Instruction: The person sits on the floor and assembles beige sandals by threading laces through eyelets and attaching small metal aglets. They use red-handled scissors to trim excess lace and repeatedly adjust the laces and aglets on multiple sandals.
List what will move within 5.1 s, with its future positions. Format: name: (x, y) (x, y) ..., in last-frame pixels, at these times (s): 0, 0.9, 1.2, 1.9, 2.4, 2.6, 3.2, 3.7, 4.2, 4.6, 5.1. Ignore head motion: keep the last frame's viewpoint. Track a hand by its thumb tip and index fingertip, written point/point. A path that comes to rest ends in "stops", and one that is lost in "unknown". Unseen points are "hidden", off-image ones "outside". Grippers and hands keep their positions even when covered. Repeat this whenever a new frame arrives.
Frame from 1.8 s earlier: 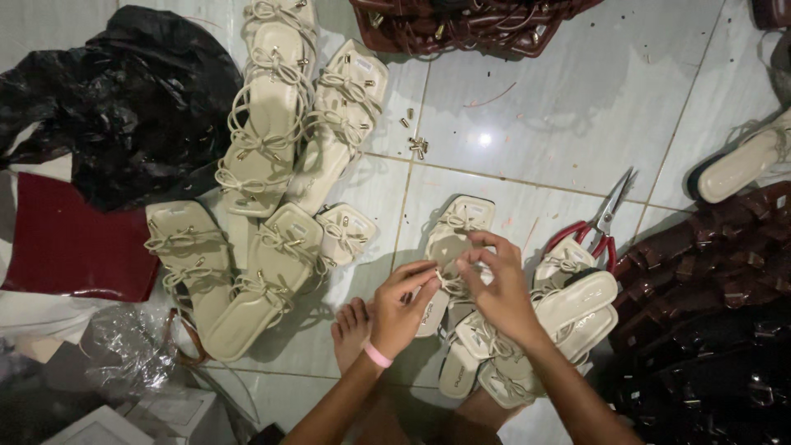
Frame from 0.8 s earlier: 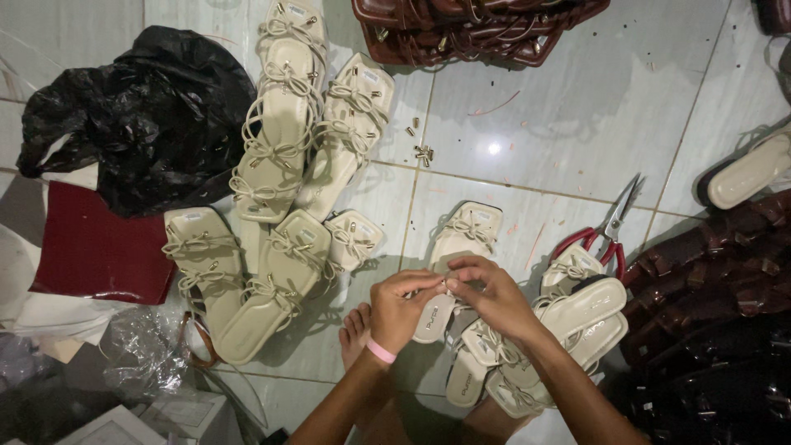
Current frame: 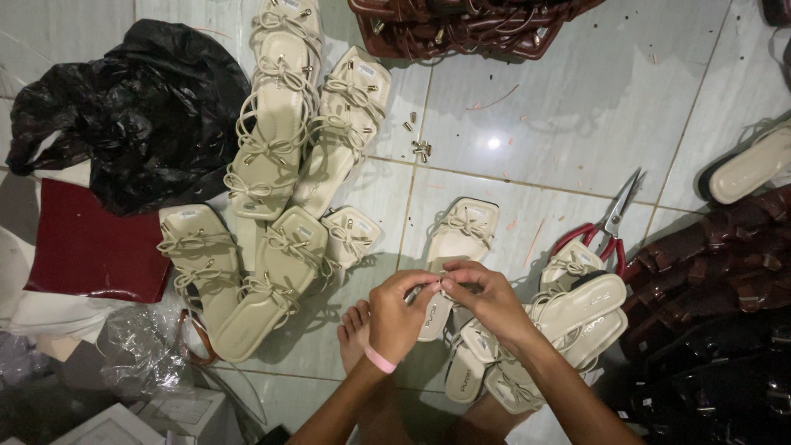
red-handled scissors: (609, 225) (606, 231) (606, 219) (622, 195) (681, 214) (607, 270) (511, 310) (506, 310) (507, 295) (493, 337) (491, 346)
left hand: (437, 284)/(434, 277) (433, 276)/(432, 269) (427, 268)/(424, 258) (428, 285)/(413, 262) (457, 289)/(460, 278) (452, 286)/(456, 277) (449, 291)/(453, 282) (449, 292)/(453, 283) (452, 289)/(452, 279) (453, 294)/(447, 281) (453, 304)/(446, 294)
right hand: (445, 284)/(438, 286) (580, 258)/(613, 262) (579, 241)/(619, 241) (599, 222)/(630, 225) (631, 236)/(632, 236) (580, 284)/(570, 289) (497, 358)/(516, 299) (490, 358)/(514, 300) (504, 324)/(516, 307) (509, 343)/(496, 374) (475, 379)/(500, 350)

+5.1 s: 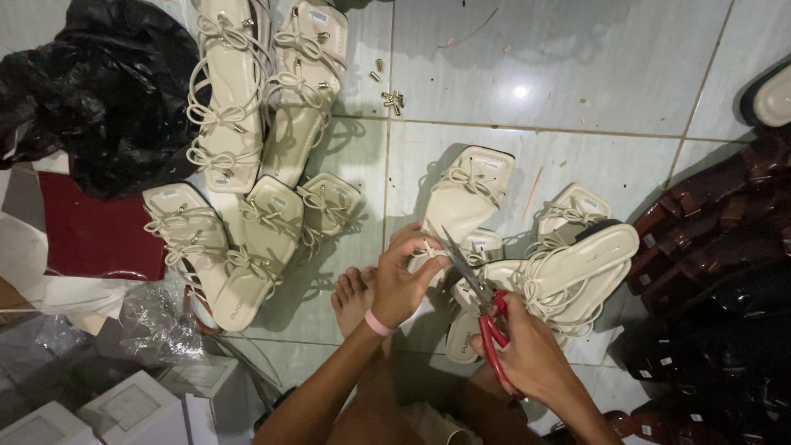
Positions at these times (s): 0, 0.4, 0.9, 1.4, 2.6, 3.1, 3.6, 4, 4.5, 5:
red-handled scissors: (483, 300) (484, 299) (500, 289) (646, 243) (666, 128) stops
beige lace-up sandal: (454, 215) (455, 217) (451, 219) (442, 225) (441, 220) (437, 224) (438, 226) (439, 228) (436, 227) (433, 225)
left hand: (446, 259)/(438, 249) (447, 261)/(442, 251) (446, 257)/(441, 245) (432, 256)/(419, 225) (421, 245)/(419, 233) (409, 227)/(409, 219) (471, 141)/(480, 137) (476, 122)/(490, 118) (439, 141)/(450, 129) (402, 250)/(417, 217)
right hand: (473, 335)/(501, 305) (467, 336)/(494, 309) (490, 313)/(491, 316) (710, 279)/(603, 296) (427, 261)/(432, 240) (422, 258)/(427, 246) (416, 271)/(424, 260) (418, 272)/(424, 260) (423, 267)/(424, 254) (425, 263)/(424, 252)

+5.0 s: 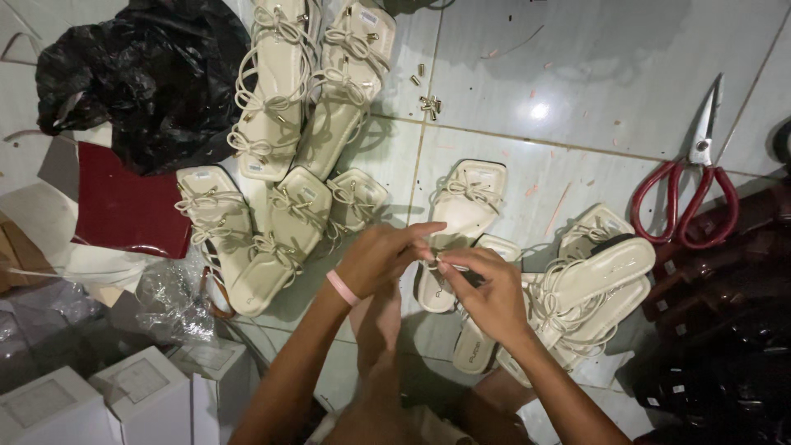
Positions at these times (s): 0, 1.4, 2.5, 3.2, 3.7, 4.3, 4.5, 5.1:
small metal aglet: hidden hidden hidden hidden (428, 107) (415, 192) (428, 243) (432, 260)
left hand: (424, 253)/(442, 223) (435, 257)/(447, 236) (430, 264)/(432, 256) (420, 176)/(419, 170) (420, 113)/(421, 104) (408, 198)/(417, 181) (415, 248)/(425, 238) (423, 264)/(429, 254)

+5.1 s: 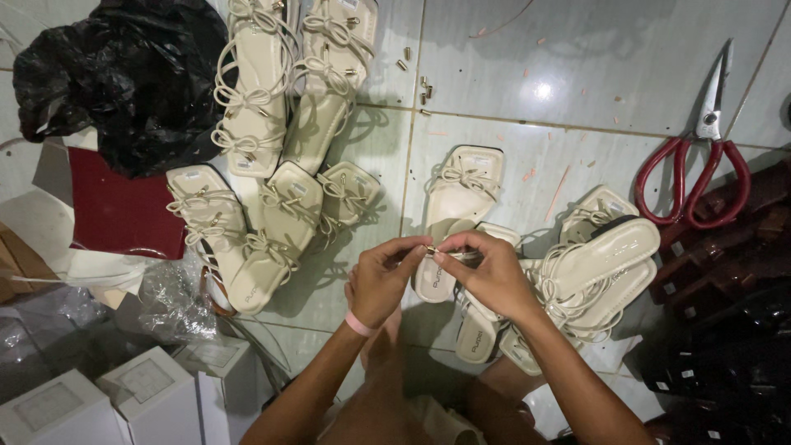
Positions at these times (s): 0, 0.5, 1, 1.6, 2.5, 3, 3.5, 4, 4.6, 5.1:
left hand: (421, 252)/(427, 242) (422, 257)/(426, 246) (423, 261)/(425, 251) (422, 256)/(426, 245) (427, 260)/(431, 252) (437, 271)/(443, 240) (444, 261)/(450, 246) (447, 262)/(448, 250) (449, 258)/(450, 250) (421, 115)/(413, 97)
right hand: (438, 258)/(441, 252) (438, 262)/(442, 256) (436, 267)/(440, 259) (434, 270)/(438, 252) (443, 272)/(441, 258) (457, 269)/(469, 256) (455, 274)/(455, 263) (461, 273)/(462, 257) (504, 145)/(519, 139) (511, 159)/(521, 155)

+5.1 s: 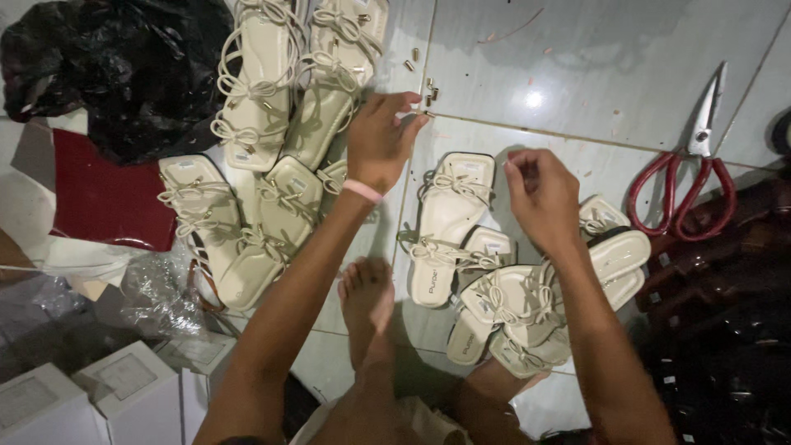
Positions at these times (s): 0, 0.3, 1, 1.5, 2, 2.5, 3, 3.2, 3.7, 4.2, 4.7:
beige lace-up sandal: (449, 227) (449, 227) (449, 230) (438, 204) (434, 203) (432, 203) (431, 204) (431, 203) (457, 205) (480, 191) (480, 191)
small metal aglet: (429, 115) (429, 121) hidden hidden (432, 222) (429, 226) (407, 230) (412, 232) hidden hidden hidden
left hand: (424, 117)/(416, 99) (427, 125)/(426, 120) (448, 214)/(464, 196) (421, 188)/(433, 165) (427, 229)/(430, 218) (426, 231)/(425, 225) (403, 232)/(404, 227) (410, 235)/(408, 227) (427, 222)/(438, 228) (403, 196)/(391, 175) (368, 143)/(367, 120)
right hand: (509, 165)/(518, 162) (512, 208)/(513, 206) (479, 249)/(485, 243) (497, 236)/(494, 223) (459, 232)/(456, 221) (439, 226)/(433, 215) (453, 227)/(447, 218) (444, 257)/(442, 252) (484, 224)/(481, 212) (523, 216)/(523, 207) (539, 212)/(548, 195)

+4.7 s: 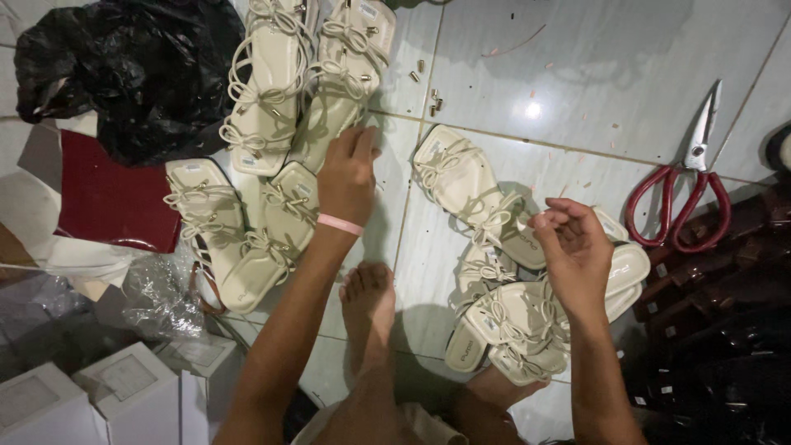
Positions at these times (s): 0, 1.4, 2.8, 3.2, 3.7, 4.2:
left hand: (372, 151)/(373, 129) (358, 126)/(360, 118) (479, 217)/(482, 213) (478, 227)/(483, 221) (476, 227)/(480, 224) (475, 234)/(481, 226)
right hand: (540, 222)/(549, 205) (535, 210)/(538, 201) (487, 237)/(499, 215) (499, 231)/(499, 218) (493, 235)/(496, 220) (492, 237)/(496, 224)

